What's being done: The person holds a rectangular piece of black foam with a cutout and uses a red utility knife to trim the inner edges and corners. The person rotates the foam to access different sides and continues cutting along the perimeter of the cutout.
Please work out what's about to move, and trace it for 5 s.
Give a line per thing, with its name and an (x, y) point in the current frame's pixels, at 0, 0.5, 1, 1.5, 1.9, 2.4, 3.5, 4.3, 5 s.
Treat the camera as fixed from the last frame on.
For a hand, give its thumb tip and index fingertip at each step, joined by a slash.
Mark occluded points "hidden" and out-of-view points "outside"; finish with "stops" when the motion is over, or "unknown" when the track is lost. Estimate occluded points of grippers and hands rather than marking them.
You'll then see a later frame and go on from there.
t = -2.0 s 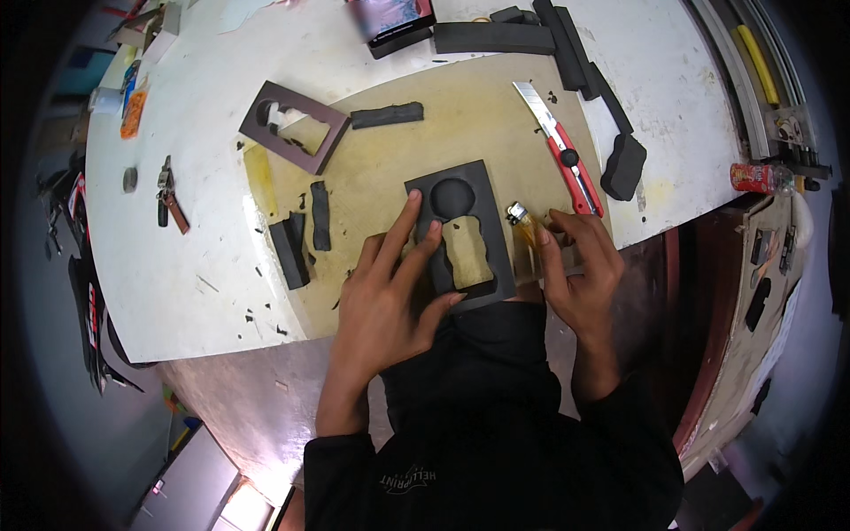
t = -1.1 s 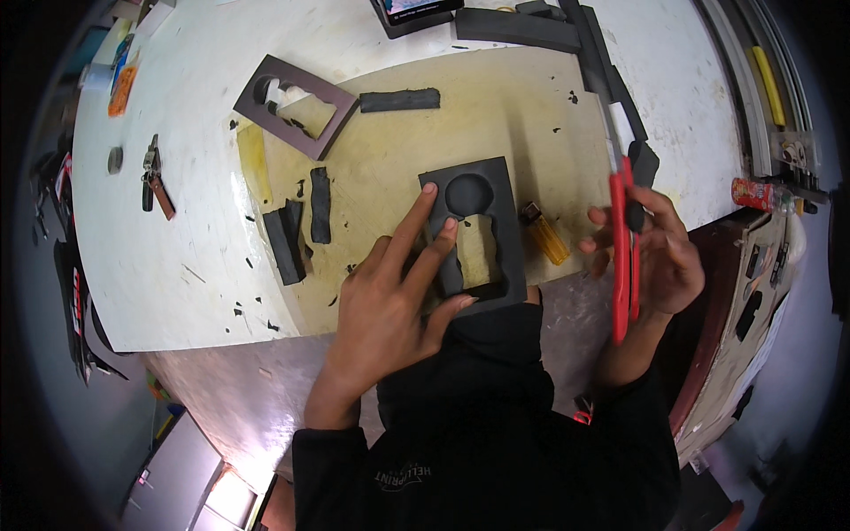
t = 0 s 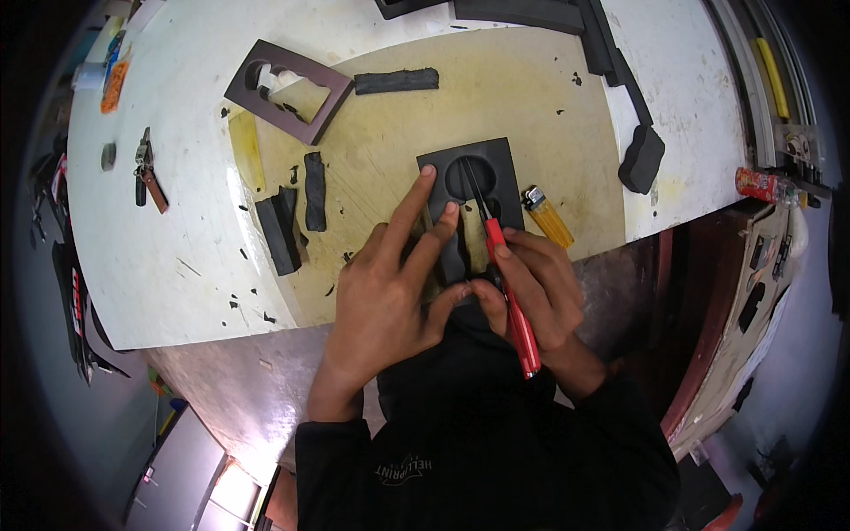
red utility knife: (505, 272) (496, 269) (501, 286) (526, 293) (514, 280) (507, 260) (537, 292) (489, 277) (487, 285)
left hand: (457, 291)/(453, 213) (457, 291)/(450, 215) (457, 288)/(451, 211) (459, 288)/(450, 212) (460, 290)/(451, 213) (465, 289)/(453, 209) (458, 288)/(446, 208) (452, 287)/(455, 210) (440, 275)/(454, 209)
right hand: (469, 281)/(494, 240) (460, 281)/(485, 245) (468, 301)/(491, 269) (490, 306)/(533, 261) (497, 293)/(513, 248) (503, 276)/(499, 249) (511, 307)/(530, 278) (470, 282)/(489, 246) (471, 293)/(488, 257)

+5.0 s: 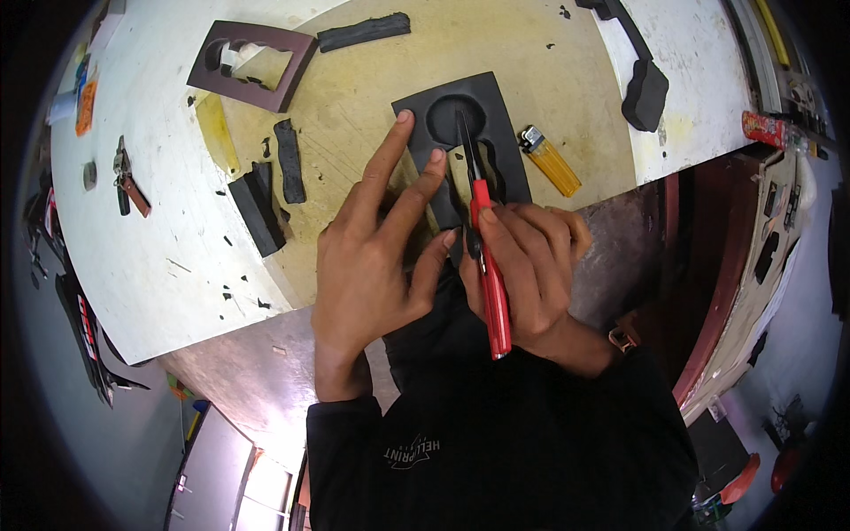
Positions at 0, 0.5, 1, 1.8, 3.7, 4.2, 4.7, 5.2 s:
red utility knife: (486, 239) (562, 248) (539, 200) (550, 234) (480, 239) (484, 275) (577, 246) (565, 180)
left hand: (435, 234)/(441, 158) (442, 229)/(436, 157) (446, 232)/(432, 162) (446, 232)/(434, 160) (439, 216)/(447, 162) (440, 217)/(446, 165) (436, 212)/(443, 157) (447, 233)/(438, 175)
right hand: (471, 251)/(485, 207) (534, 275)/(559, 250) (519, 235)/(532, 188) (537, 263)/(549, 230) (449, 234)/(475, 220) (454, 275)/(477, 264) (554, 285)/(611, 250) (573, 231)/(600, 170)

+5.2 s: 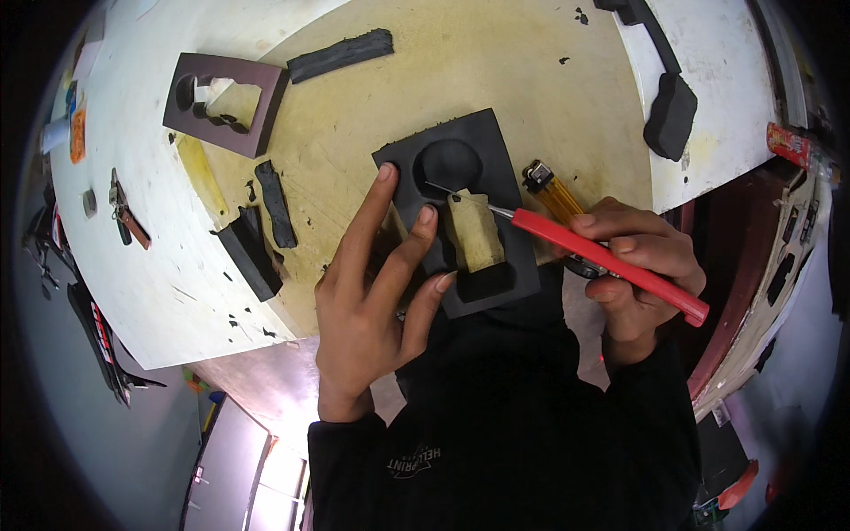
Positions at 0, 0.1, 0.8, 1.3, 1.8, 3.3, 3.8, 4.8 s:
red utility knife: (574, 244) (573, 243) (553, 263) (587, 298) (539, 320) (469, 306) (468, 336) (547, 265)
left hand: (445, 277)/(433, 217) (447, 279)/(433, 219) (449, 278)/(434, 219) (446, 274)/(435, 215) (444, 270)/(439, 207) (442, 254)/(450, 204) (441, 259)/(446, 206) (430, 255)/(419, 204)
right hand: (577, 301)/(615, 238) (569, 294)/(605, 239) (547, 308)/(583, 273) (587, 343)/(624, 325) (501, 360)/(560, 378) (432, 322)/(425, 318) (432, 359)/(432, 357) (500, 256)/(526, 223)

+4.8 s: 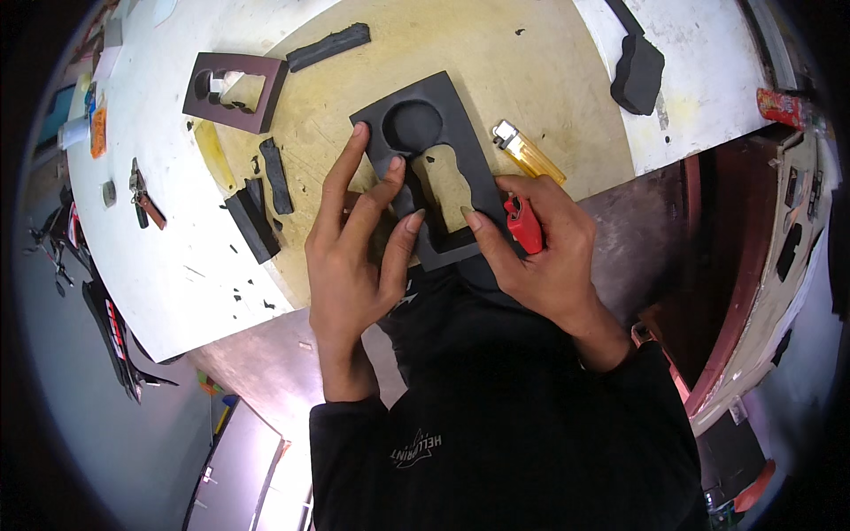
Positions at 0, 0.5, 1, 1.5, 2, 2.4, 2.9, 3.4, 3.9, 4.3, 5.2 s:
red utility knife: (523, 223) (555, 234) (657, 78) (669, 225) (484, 302) (447, 315) (448, 324) (459, 320) (462, 316) (463, 313) (454, 299)
black foam template with round and wavy cutouts: (429, 170) (467, 162) (561, 29) stops
black foam piece with one wavy cutout: hidden (408, 169) (436, 170) (377, 204) (362, 207) stops
left hand: (410, 216)/(398, 168) (401, 220)/(370, 166) (432, 221)/(386, 194) (338, 210)/(332, 179) (416, 334)/(427, 298) (430, 309)/(434, 314) (431, 312)/(436, 320) (435, 303)/(439, 310) (436, 300)/(440, 310) (434, 298)/(439, 307) (426, 284)/(427, 292)
right hand: (476, 215)/(498, 182) (513, 203)/(538, 178) (615, 69)/(645, 61) (740, 173)/(669, 168) (548, 316)/(504, 256) (481, 364)/(458, 313) (464, 350)/(456, 333) (470, 349)/(472, 343) (481, 343)/(478, 335) (479, 345)/(482, 333) (474, 333)/(473, 315)

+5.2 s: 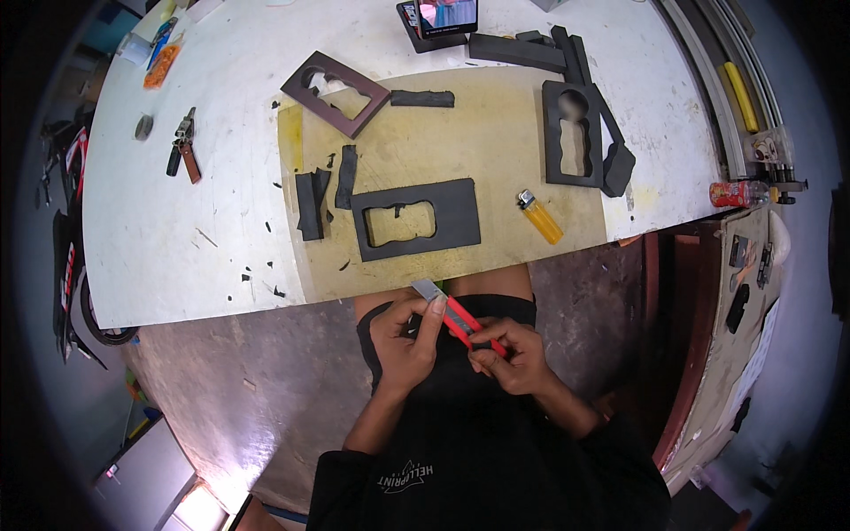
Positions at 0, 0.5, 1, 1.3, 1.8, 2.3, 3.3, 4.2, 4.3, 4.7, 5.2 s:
red utility knife: (460, 321) (539, 293) (624, 318) (612, 286) (631, 305) (619, 304) (570, 291) (524, 252) (520, 248) (511, 243) (514, 240)
black foam piece with one wavy cutout: (416, 219) (416, 219) (396, 274) (467, 324) (406, 197) (417, 200) (421, 216) (426, 208) stops
left hand: (439, 304)/(438, 312) (431, 282)/(406, 250) (411, 320)/(388, 239) (466, 365)/(462, 285) (420, 254)/(395, 184) (430, 240)/(419, 181) (455, 279)/(433, 223) (428, 280)/(417, 213) (427, 280)/(415, 211) (426, 279)/(413, 207) (426, 279)/(408, 197)
right hand: (470, 356)/(472, 339) (551, 332)/(542, 312) (630, 350)/(616, 298) (656, 313)/(624, 293) (665, 316)/(640, 308) (658, 319)/(627, 295) (546, 291)/(557, 255) (497, 256)/(494, 228) (492, 254)/(485, 227) (486, 250)/(473, 225) (487, 254)/(473, 227)

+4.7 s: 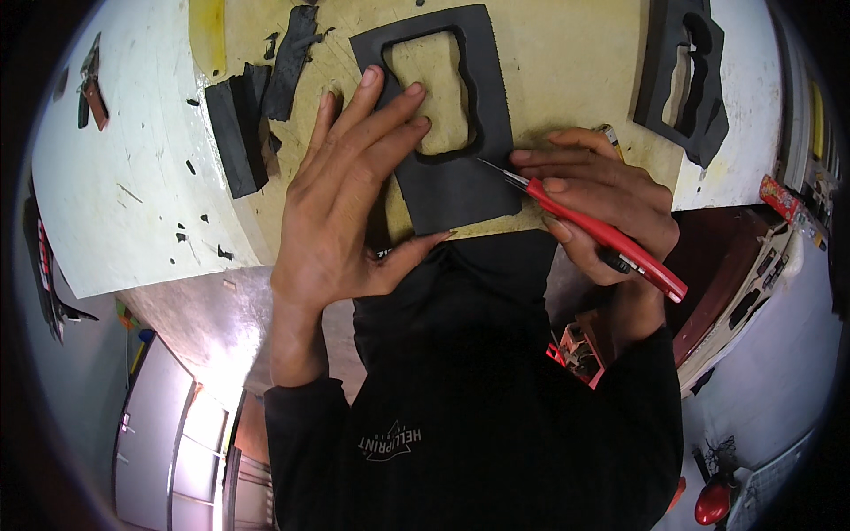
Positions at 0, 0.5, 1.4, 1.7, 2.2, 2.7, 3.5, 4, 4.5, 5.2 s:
red utility knife: (590, 227) (593, 221) (592, 220) (590, 223) (589, 229) (586, 235) (585, 259) (586, 269) (585, 279) (588, 275)
black foam piece with one wavy cutout: (441, 119) (440, 119) (444, 120) (444, 121) (443, 122) (442, 123) (435, 125) (431, 130) (427, 135) (428, 144)
left hand: (433, 225)/(423, 122) (433, 225)/(416, 105) (435, 227)/(427, 149) (434, 230)/(425, 160) (432, 229)/(423, 159) (434, 225)/(422, 157) (444, 245)/(423, 159) (454, 244)/(424, 165) (467, 245)/(427, 175) (498, 235)/(436, 175)
right hand: (541, 215)/(536, 182) (540, 220)/(533, 182) (537, 221)/(526, 180) (536, 217)/(525, 185) (537, 216)/(524, 186) (543, 221)/(527, 193) (539, 230)/(533, 203) (545, 238)/(538, 212) (549, 242)/(548, 222) (557, 236)/(558, 210)

